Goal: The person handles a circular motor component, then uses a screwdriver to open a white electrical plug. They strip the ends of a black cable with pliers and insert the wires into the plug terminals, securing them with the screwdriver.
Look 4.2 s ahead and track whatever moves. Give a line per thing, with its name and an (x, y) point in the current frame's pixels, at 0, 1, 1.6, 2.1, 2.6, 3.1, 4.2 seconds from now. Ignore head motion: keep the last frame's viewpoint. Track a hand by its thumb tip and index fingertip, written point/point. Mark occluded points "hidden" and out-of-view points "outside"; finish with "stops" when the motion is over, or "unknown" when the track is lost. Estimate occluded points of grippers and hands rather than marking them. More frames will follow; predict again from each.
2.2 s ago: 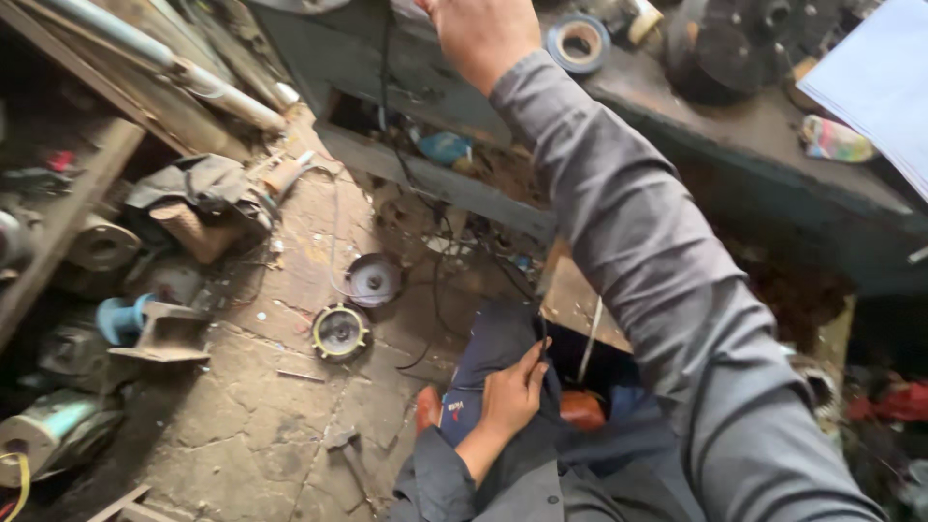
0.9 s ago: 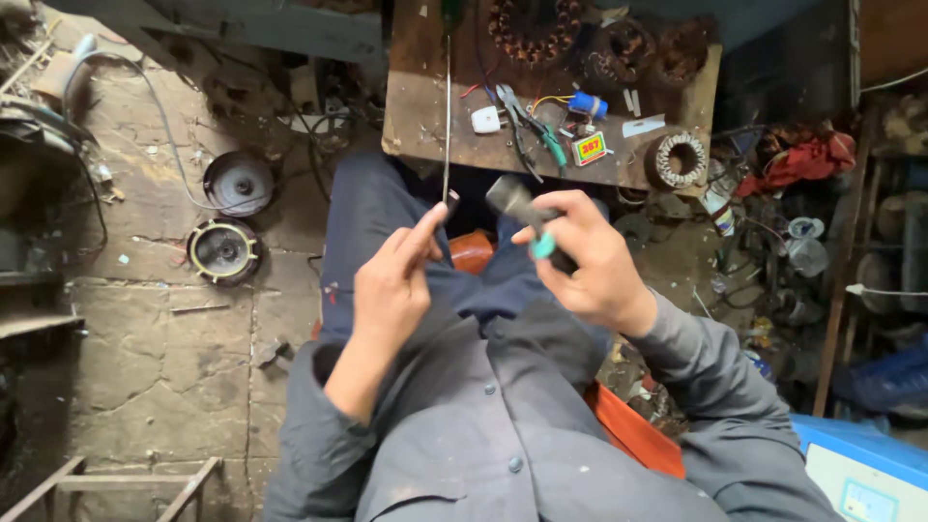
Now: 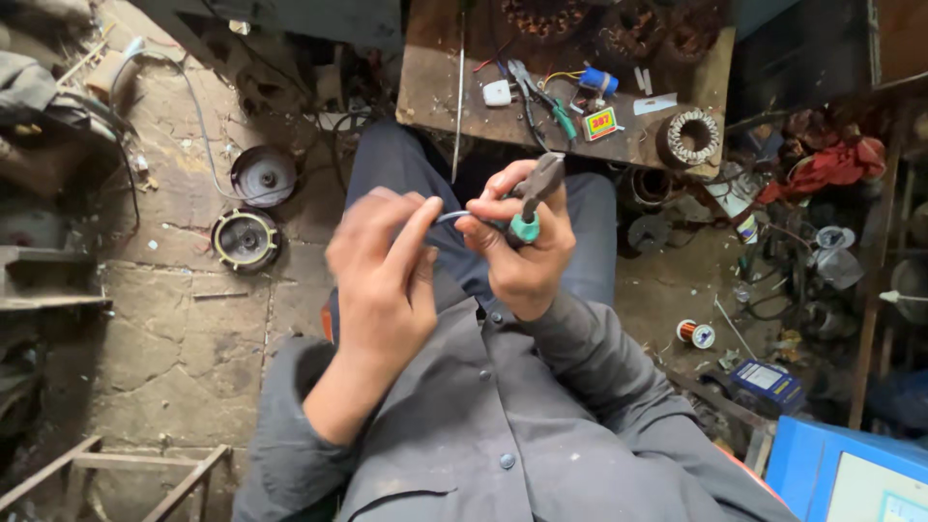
cutting pliers with teal and black handles: (531, 207) (495, 229) (496, 237) (507, 231) (502, 241) stops
short black cable: (442, 218) (318, 242) (330, 244) (327, 243) (338, 241) (339, 242) (348, 242)
left hand: (422, 257)/(428, 221) (374, 238)/(378, 210) (372, 242)/(375, 216) (373, 238)/(374, 208) (380, 237)/(381, 207) (380, 238)/(382, 208) (403, 243)/(375, 200)
right hand: (458, 220)/(473, 211) (514, 239)/(486, 198) (514, 248)/(499, 200) (522, 244)/(505, 199) (522, 252)/(526, 235) (521, 245)/(526, 225) (518, 237)/(521, 216)

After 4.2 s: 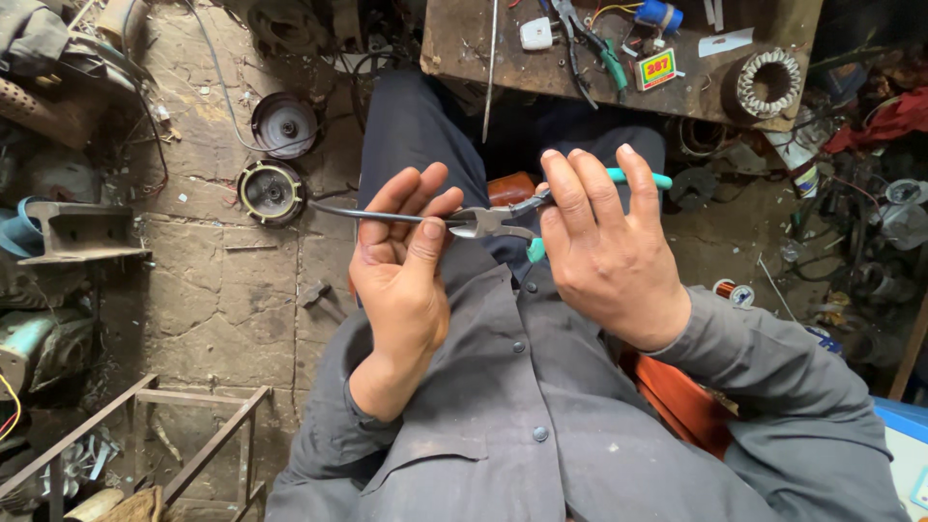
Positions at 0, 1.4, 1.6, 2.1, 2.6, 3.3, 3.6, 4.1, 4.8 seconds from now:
cutting pliers with teal and black handles: (534, 220) (538, 224) (536, 231) (537, 229) (522, 224) (514, 227) (514, 227) (520, 218) (510, 223)
left hand: (435, 220)/(409, 174) (434, 220)/(403, 168) (434, 218)/(407, 172) (438, 221)/(414, 176) (424, 218)/(425, 193) (416, 225)/(425, 209) stops
right hand: (555, 220)/(560, 198) (563, 224)/(572, 204) (564, 239)/(574, 224) (562, 232)/(574, 217) (540, 234)/(545, 213) (533, 236)/(537, 216) (537, 239)/(539, 225) (538, 229)/(530, 206) (529, 228)/(529, 208)

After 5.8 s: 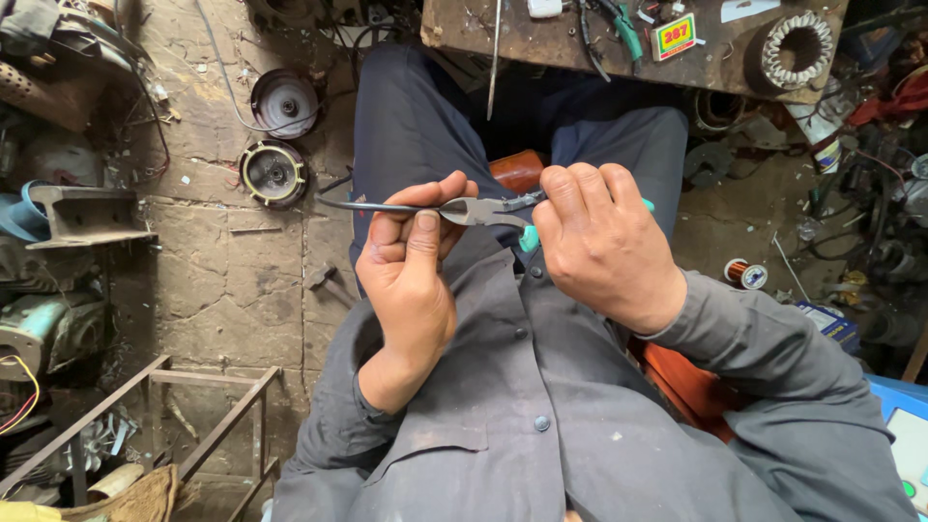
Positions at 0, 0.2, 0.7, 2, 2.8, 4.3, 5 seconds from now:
cutting pliers with teal and black handles: (525, 213) (530, 209) (534, 212) (557, 198) (575, 217) (534, 244) (526, 254)
short black cable: (386, 207) (385, 204) (427, 193) (453, 170) (459, 171) (457, 230) (458, 231)
left hand: (428, 211)/(434, 188) (422, 207)/(428, 183) (457, 206)/(468, 201) (472, 202)/(484, 181) (501, 226)/(507, 201) (454, 213)/(469, 187) (451, 218)/(472, 193)
right hand: (549, 221)/(556, 205) (553, 222)/(550, 199) (497, 224)/(504, 208) (492, 245)/(508, 227) (503, 246)/(520, 223) (546, 259)/(535, 238) (548, 280)/(521, 250)

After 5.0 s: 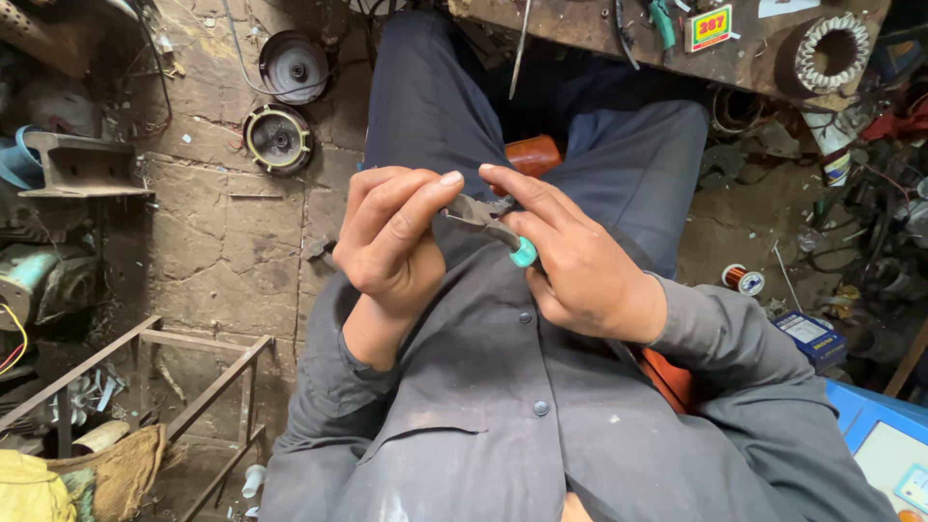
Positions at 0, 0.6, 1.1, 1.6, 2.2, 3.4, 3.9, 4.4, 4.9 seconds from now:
cutting pliers with teal and black handles: (512, 236) (509, 241) (504, 223) (502, 247) (492, 270) (499, 250) (501, 276) (492, 265) (518, 282)
short black cable: (439, 213) (431, 185) (425, 164) (419, 177) (426, 157) (411, 178) (437, 178) (428, 153) (466, 140)
left hand: (432, 199)/(452, 172) (425, 190)/(440, 169) (443, 200)/(405, 167) (432, 218)/(424, 214) (395, 231)/(423, 253) (434, 217)/(415, 234) (398, 242)/(416, 259) (379, 207)/(414, 245) (409, 210)/(446, 268)
right hand: (535, 264)/(507, 232) (526, 256)/(507, 246) (524, 261)/(497, 259) (523, 262)/(484, 259) (511, 294)/(514, 305) (520, 263)/(499, 258) (519, 313)/(536, 315) (512, 299)/(516, 303) (519, 344)/(551, 329)

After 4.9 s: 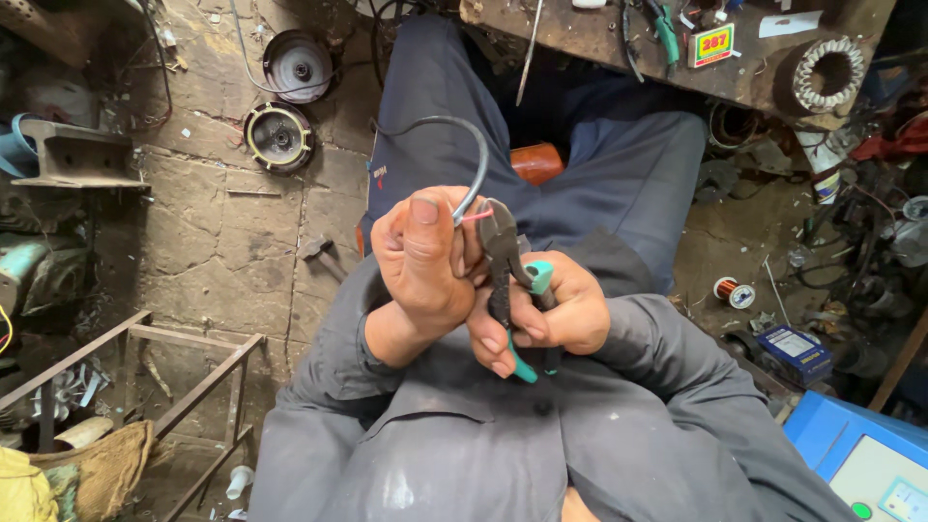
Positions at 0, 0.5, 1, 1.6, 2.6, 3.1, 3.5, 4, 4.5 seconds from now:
cutting pliers with teal and black handles: (518, 284) (548, 285) (571, 277) (577, 231) (586, 170) (589, 175) (601, 183) (579, 165) (572, 124)
short black cable: (477, 139) (499, 158) (524, 155) (499, 117) (519, 180) (531, 178) (482, 162) (521, 180) (498, 140)
left hand: (418, 203)/(448, 265) (449, 220)/(469, 276) (470, 211)/(491, 262) (526, 193)/(531, 169) (510, 182)/(518, 159) (525, 184)/(522, 165) (538, 186)/(542, 168) (504, 171)/(506, 153) (480, 127)/(479, 108)
right hand: (515, 346)/(547, 332) (540, 354)/(573, 339) (561, 337)/(589, 320) (558, 293)/(582, 287) (525, 190)/(535, 162) (538, 178)/(555, 167) (557, 187)/(570, 177) (548, 195)/(552, 187) (528, 160)/(534, 139)

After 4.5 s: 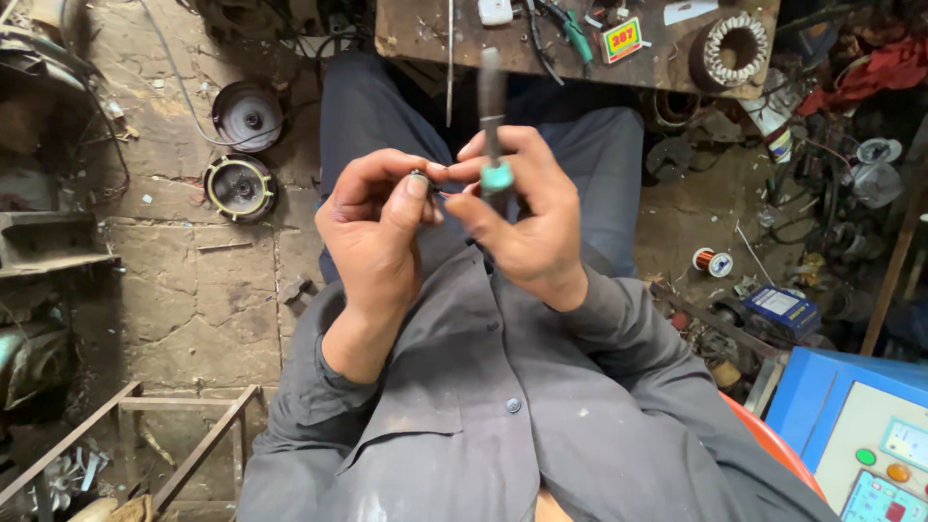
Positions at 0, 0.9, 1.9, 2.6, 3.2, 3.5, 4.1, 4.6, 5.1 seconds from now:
cutting pliers with teal and black handles: (494, 160) (462, 197) (462, 212) (467, 216) (466, 218) (477, 218) (471, 210) (470, 206) (468, 228)
short black cable: (432, 186) (417, 173) (408, 171) (425, 174) (417, 183) (425, 184) (403, 187) (422, 194) (424, 205)
left hand: (413, 177)/(409, 160) (402, 166)/(403, 151) (398, 183)/(401, 167) (415, 190)/(417, 177) (408, 192)/(408, 181) (415, 190)/(415, 181) (414, 195)/(422, 193) (417, 198)/(424, 177) (413, 216)/(419, 203)
right hand: (462, 198)/(464, 179) (466, 208)/(444, 209) (479, 244)/(438, 205) (465, 234)/(462, 236) (487, 245)/(446, 212) (493, 244)/(471, 232) (477, 234)/(449, 205) (474, 220)/(470, 201) (478, 237)/(471, 230)

